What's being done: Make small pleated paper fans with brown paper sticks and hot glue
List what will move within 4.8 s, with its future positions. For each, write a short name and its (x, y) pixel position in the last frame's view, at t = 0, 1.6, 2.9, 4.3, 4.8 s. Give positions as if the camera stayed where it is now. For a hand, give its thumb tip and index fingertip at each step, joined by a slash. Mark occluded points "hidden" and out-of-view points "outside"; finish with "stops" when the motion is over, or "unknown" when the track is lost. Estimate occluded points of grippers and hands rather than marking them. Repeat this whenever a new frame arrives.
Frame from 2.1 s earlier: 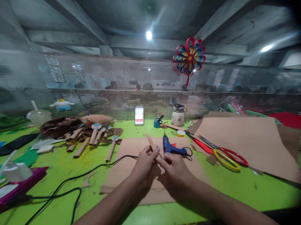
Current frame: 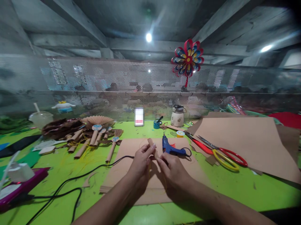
pleated brown paper fan: (154, 151) hidden (154, 154) (159, 171) (152, 186)
thin yellow string: (162, 181) (146, 186) (153, 183) (151, 195) (140, 198)
right hand: (159, 159)/(160, 167) (168, 148)/(174, 161) (156, 163)/(157, 168) (171, 169)/(157, 158) (168, 172)/(160, 165)

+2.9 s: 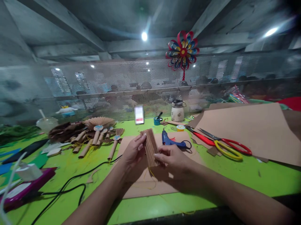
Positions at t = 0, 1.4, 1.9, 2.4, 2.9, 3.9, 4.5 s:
pleated brown paper fan: (151, 148) (157, 164) (151, 179) (149, 175) (161, 126) (150, 144) (130, 135)
thin yellow string: (151, 175) (149, 186) (139, 190) (137, 188) (145, 142) (160, 171) (139, 189)
left hand: (148, 136)/(149, 136) (165, 161)/(169, 158) (166, 166)/(165, 170) (162, 154)/(165, 166) (140, 133)/(140, 142) (153, 137)/(157, 140) (131, 129)/(133, 129)
right hand: (153, 156)/(155, 161) (168, 161)/(153, 151) (166, 164)/(157, 158) (165, 162)/(166, 160) (170, 130)/(174, 136) (158, 148)/(154, 161) (171, 152)/(165, 160)

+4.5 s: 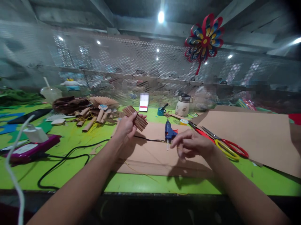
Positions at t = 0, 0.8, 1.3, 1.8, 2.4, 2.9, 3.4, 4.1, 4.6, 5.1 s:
pleated brown paper fan: (135, 118) (129, 115) (127, 113) (127, 113) (152, 135) (153, 135) (153, 139) (152, 135) stops
thin yellow string: (139, 167) (127, 166) (120, 162) (129, 157) (146, 156) (147, 157) (147, 159) (146, 157) stops
left hand: (137, 113)/(139, 113) (129, 109)/(129, 110) (127, 107)/(127, 108) (128, 108)/(127, 109) (157, 129)/(156, 129) (158, 129)/(156, 130) (160, 132)/(159, 134) (157, 129)/(156, 128) stops
right hand: (178, 139)/(169, 145) (146, 167)/(151, 169) (126, 164)/(127, 163) (138, 151)/(142, 155) (163, 97)/(163, 98) (155, 114)/(156, 116) (159, 116)/(157, 116) (157, 122)/(157, 124) (159, 122)/(158, 124) (158, 125)/(157, 128)

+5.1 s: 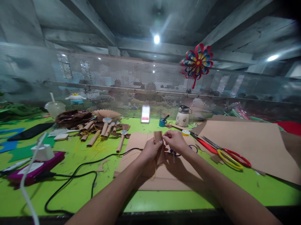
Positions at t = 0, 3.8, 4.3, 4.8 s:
pleated brown paper fan: (159, 148) hidden (153, 141) (163, 147)
thin yellow string: (155, 170) (151, 164) (150, 164) (165, 151)
right hand: (164, 137)/(164, 140) (167, 154)/(170, 163) (165, 161)/(171, 170) (173, 143)/(173, 149)

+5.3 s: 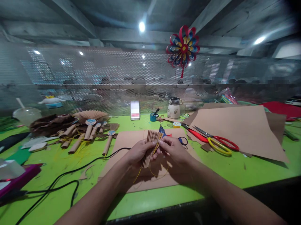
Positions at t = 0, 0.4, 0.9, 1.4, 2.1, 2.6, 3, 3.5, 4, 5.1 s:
pleated brown paper fan: (151, 148) (151, 148) (151, 148) (151, 150) (145, 164) (145, 156) (153, 133) (153, 134) (150, 136) (145, 135)
thin yellow string: (154, 151) (151, 166) (152, 159) (149, 161) (146, 172) (147, 172) (142, 141) (160, 157) (159, 159) (157, 157)
left hand: (160, 143)/(160, 151) (162, 145)/(162, 154) (161, 146)/(163, 154) (163, 147)/(162, 156) (161, 163)/(161, 164) (145, 132)/(151, 141) (131, 124)/(131, 132) (156, 135)/(157, 132) (151, 132)/(151, 134) (142, 128)/(143, 130)
right hand: (157, 141)/(161, 149) (157, 141)/(161, 148) (157, 143)/(160, 148) (161, 143)/(163, 139) (163, 154)/(159, 153) (160, 152)/(159, 152) (163, 138)/(162, 139) (161, 141)/(160, 142) (157, 143)/(158, 145) (162, 141)/(162, 145)

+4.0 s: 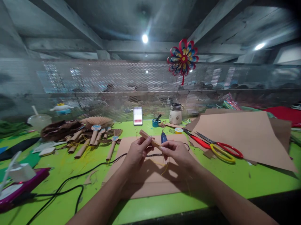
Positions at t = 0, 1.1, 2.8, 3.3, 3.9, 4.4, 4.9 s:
pleated brown paper fan: (152, 141) (148, 141) hidden (122, 129) (149, 147) (152, 150) (152, 149)
thin yellow string: (161, 165) (159, 163) (151, 158) (141, 159) (153, 179) (154, 183) (153, 182)
left hand: (153, 138)/(154, 140) (145, 134)/(146, 136) unknown
right hand: (158, 148)/(160, 151) (164, 147)/(164, 151) (158, 162)/(166, 173) (161, 163)/(166, 173) (163, 149)/(165, 153) (166, 140)/(169, 150) (164, 153)/(173, 169)

